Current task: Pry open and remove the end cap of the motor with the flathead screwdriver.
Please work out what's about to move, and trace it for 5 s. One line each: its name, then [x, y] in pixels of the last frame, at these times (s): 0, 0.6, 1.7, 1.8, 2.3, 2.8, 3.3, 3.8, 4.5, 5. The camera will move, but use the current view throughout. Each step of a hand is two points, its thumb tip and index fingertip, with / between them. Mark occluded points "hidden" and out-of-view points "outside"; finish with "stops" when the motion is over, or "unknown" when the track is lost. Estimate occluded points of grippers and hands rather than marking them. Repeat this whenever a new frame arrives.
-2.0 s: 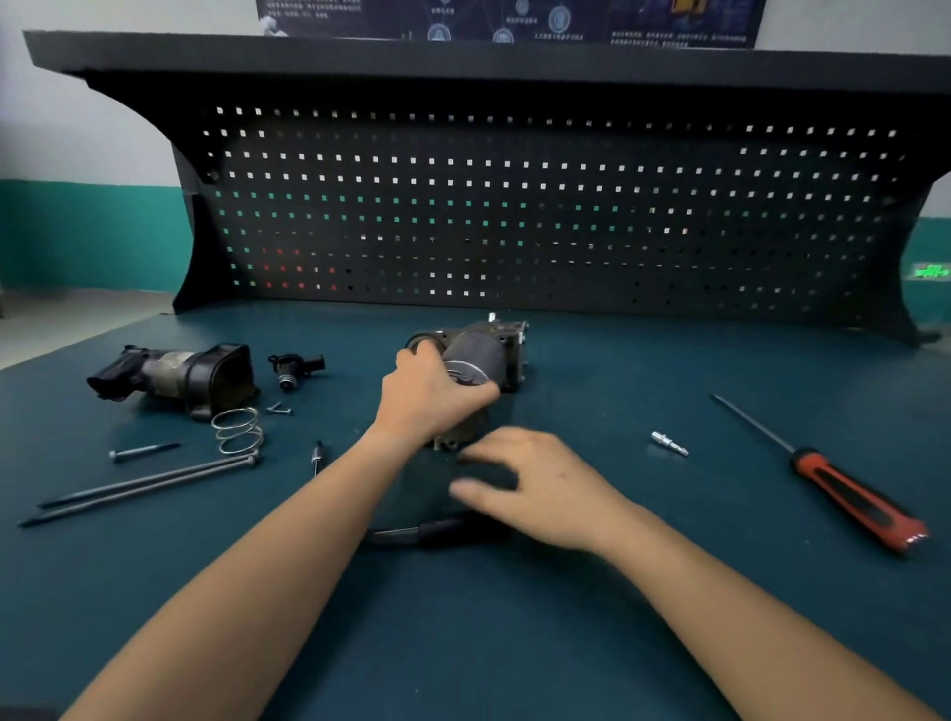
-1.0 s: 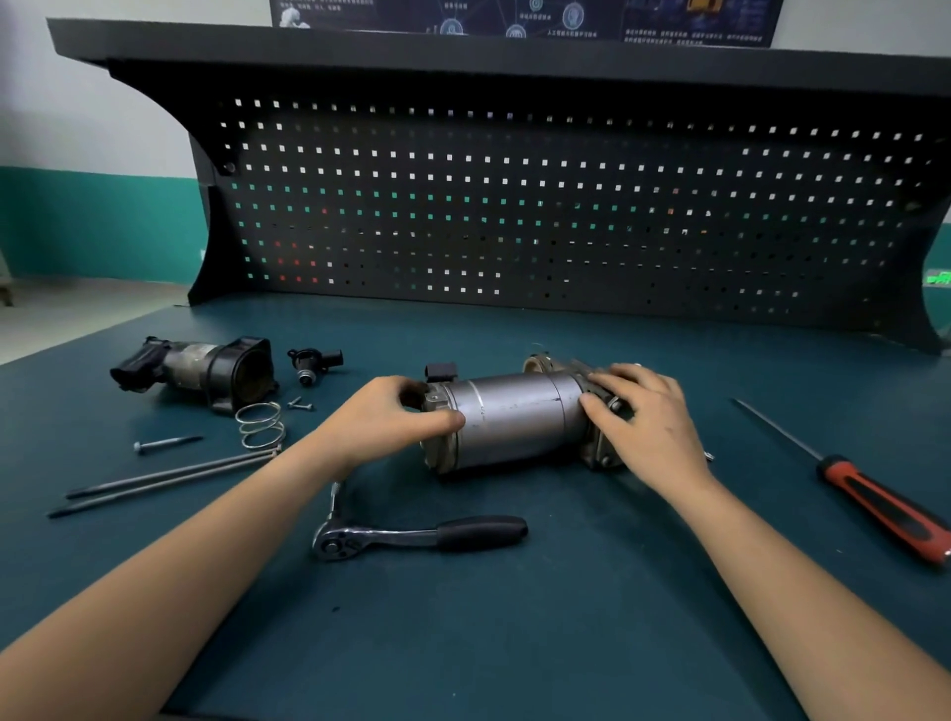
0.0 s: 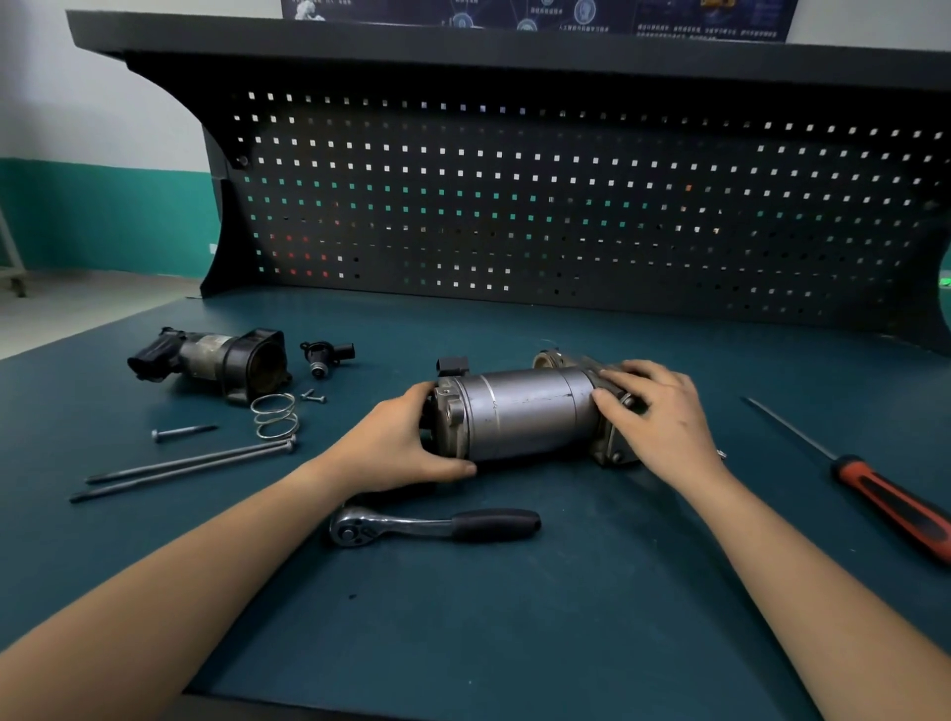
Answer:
silver cylindrical motor with square flange: [535, 410] [534, 411] [530, 397] stops
round metal motor end cap: [449, 421] [447, 426] [449, 424] [447, 423] [441, 399] stops
red and black flathead screwdriver: [859, 476] [859, 476] [859, 476] [862, 472] [880, 451] [623, 478] [639, 351] [659, 398] [658, 432] [664, 458]
left hand: [472, 467]/[451, 381] [471, 475]/[442, 398] [481, 383]/[468, 381] [480, 381]/[465, 378] [463, 412]/[436, 332] [442, 441]/[441, 395] [445, 437]/[442, 401] [455, 433]/[449, 407] [446, 448]/[445, 402] [437, 449]/[444, 401]
right hand: [598, 389]/[599, 369] [594, 389]/[594, 367] [600, 349]/[615, 340] [671, 377]/[697, 364] [874, 482]/[889, 490] [624, 526]/[602, 467] [656, 371]/[586, 323] [660, 423]/[633, 387] [682, 464]/[616, 395] [658, 448]/[658, 439]

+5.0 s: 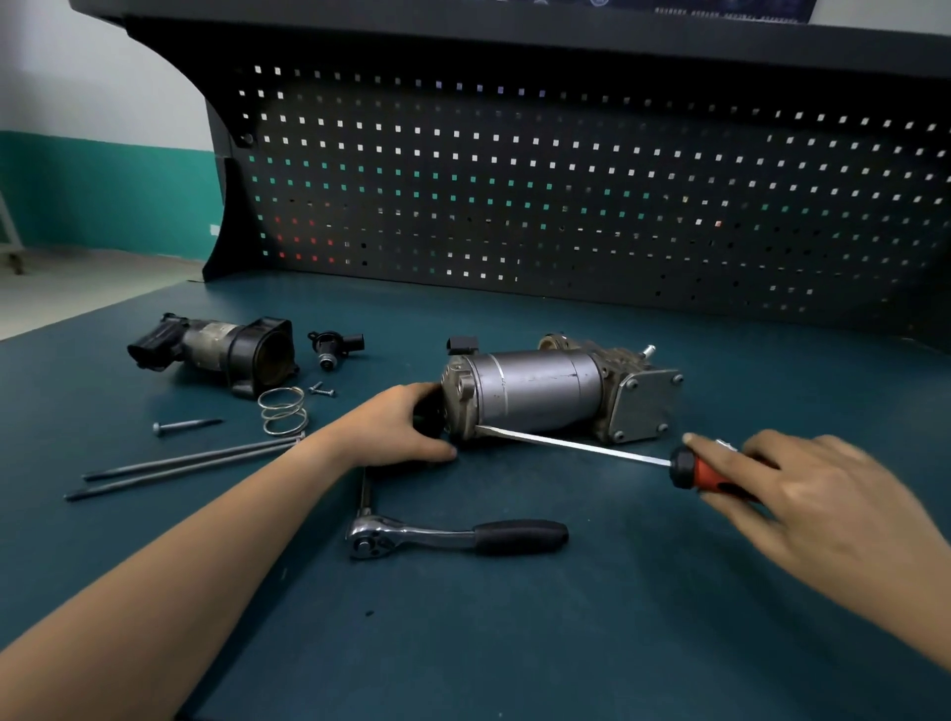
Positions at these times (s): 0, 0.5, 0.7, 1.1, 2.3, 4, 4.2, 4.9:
silver cylindrical motor with square flange: [554, 391] [550, 390] [551, 386] [554, 390] [595, 429] [581, 430] stops
round metal motor end cap: [459, 400] [456, 399] [456, 398] [458, 404] [454, 427] stops
red and black flathead screwdriver: [703, 471] [687, 408] [600, 426] [769, 372] [777, 340] hidden hidden hidden
left hand: [454, 450]/[461, 400] [440, 448]/[458, 398] [451, 448]/[459, 400] [502, 372]/[492, 366] [477, 443]/[479, 365] [477, 416]/[460, 352] [476, 424]/[463, 354] [472, 428]/[462, 355]
right hand: [708, 465]/[695, 449] [690, 425]/[685, 384] [606, 442]/[601, 403] [718, 349]/[734, 382] [709, 328]/[706, 327] unknown

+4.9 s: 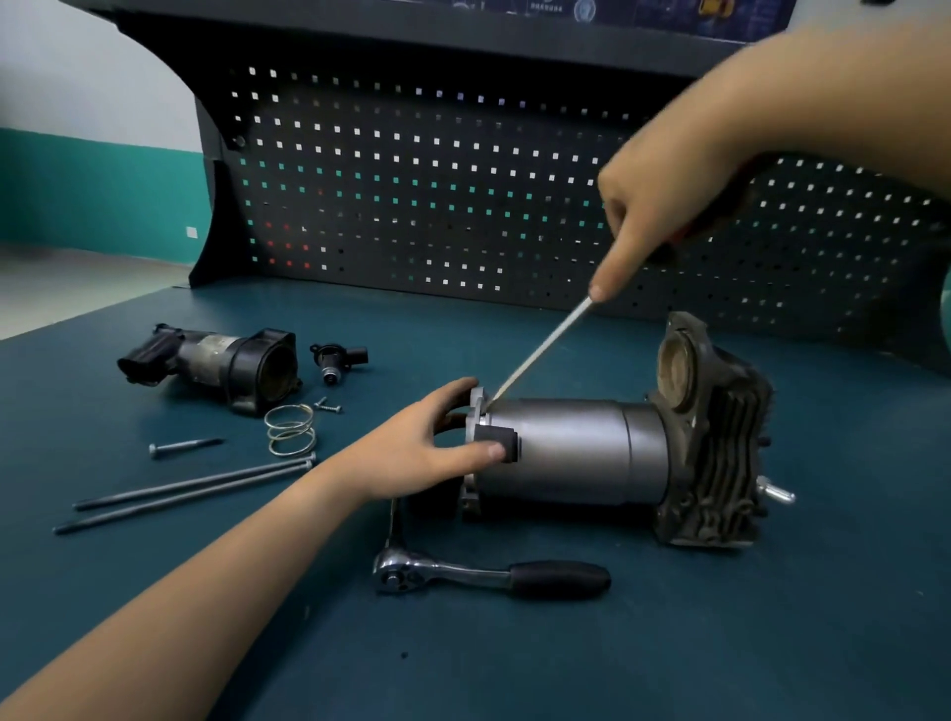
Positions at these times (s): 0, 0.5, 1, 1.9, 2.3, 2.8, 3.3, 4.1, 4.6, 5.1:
silver cylindrical motor with square flange: [606, 452] [604, 453] [614, 454] [635, 440] [629, 434] [637, 450] [634, 454] stops
round metal motor end cap: [473, 444] [472, 444] [472, 449] [495, 426] [487, 430] [492, 439] [500, 441] [501, 441] [491, 438] [494, 432]
red and black flathead screwdriver: hidden [705, 440] [832, 430] [841, 467] [830, 456] [890, 500] [882, 518] [716, 307] [686, 306] [769, 392]
left hand: [500, 450]/[479, 372] [514, 443]/[480, 374] [502, 432]/[507, 408] [539, 483]/[521, 384] [489, 374]/[513, 374] [491, 397]/[520, 390] [508, 429]/[501, 350] [498, 442]/[509, 404] [513, 408]/[515, 392] [542, 439]/[530, 439]

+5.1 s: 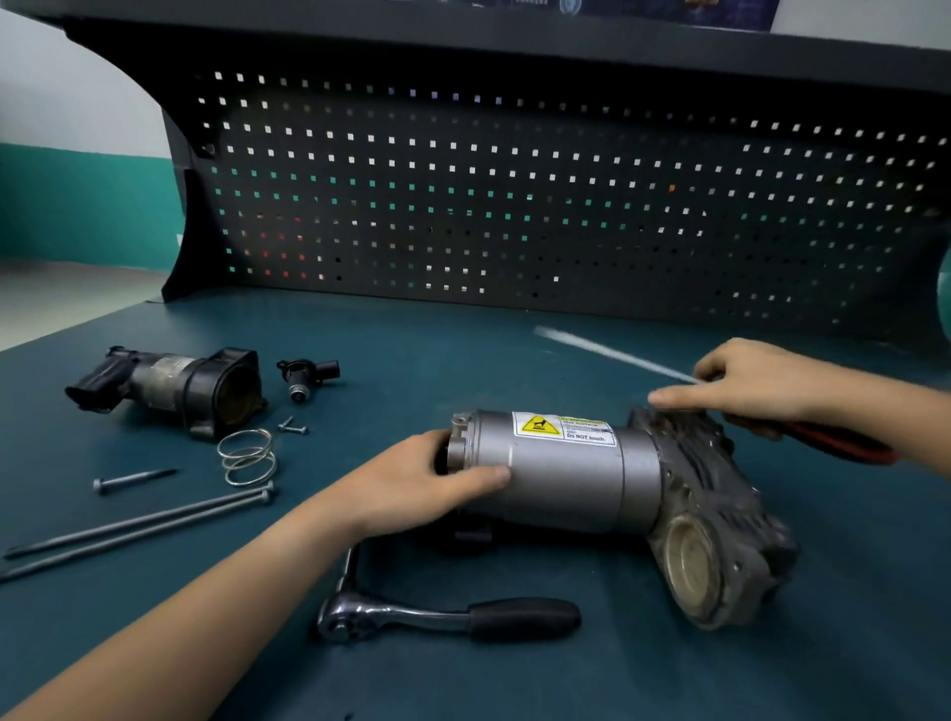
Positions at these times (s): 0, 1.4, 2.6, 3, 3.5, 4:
silver cylindrical motor with square flange: [605, 479] [584, 468] [600, 413] [562, 404] stops
round metal motor end cap: [459, 455] [459, 482] hidden [671, 446] stops
red and black flathead screwdriver: [750, 404] [775, 496] [658, 481] [437, 388] [462, 325] [480, 279]
left hand: [509, 461]/[498, 460] [503, 560]/[465, 440] [657, 538]/[621, 521] [433, 389]/[424, 373] unknown
right hand: [642, 409]/[718, 419] [699, 522]/[685, 477] [705, 403]/[642, 432] [634, 455]/[679, 356] [629, 459]/[670, 377] [640, 425]/[663, 382]

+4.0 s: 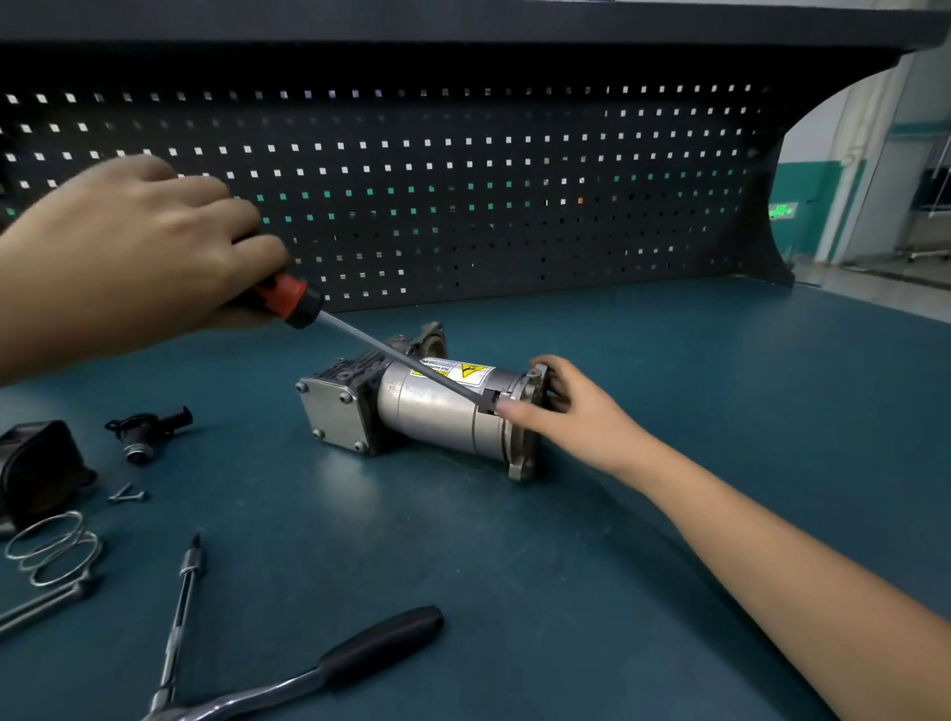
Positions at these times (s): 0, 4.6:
round metal motor end cap: [528, 421] [502, 457]
red and black flathead screwdriver: [284, 294] [294, 548]
left hand: [272, 293]/[243, 259] [294, 588]/[301, 525]
right hand: [492, 409]/[519, 358] [479, 463]/[503, 429]

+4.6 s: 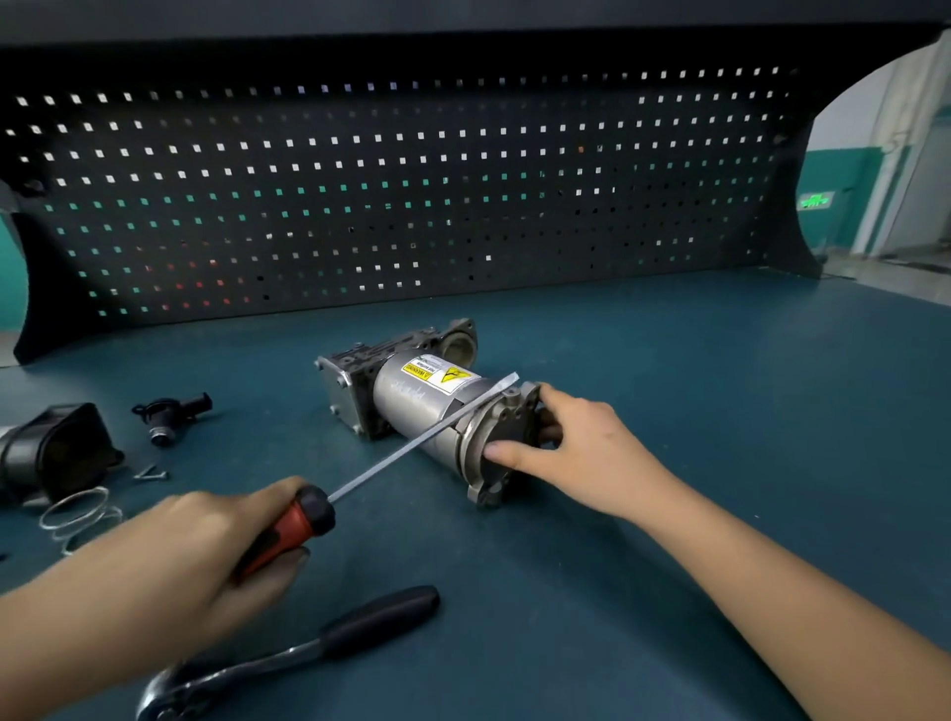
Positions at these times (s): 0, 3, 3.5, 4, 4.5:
silver cylindrical motor with square flange: [416, 397] [406, 409] [409, 416] [392, 413] [392, 413]
round metal motor end cap: [502, 443] [530, 431] [535, 434] [577, 413] [574, 403]
red and black flathead screwdriver: [296, 522] hidden hidden [206, 478] [377, 520]
right hand: [478, 448]/[505, 416] [495, 449]/[504, 395] [499, 450]/[509, 404] [542, 412]/[557, 388] [594, 433]/[554, 364]

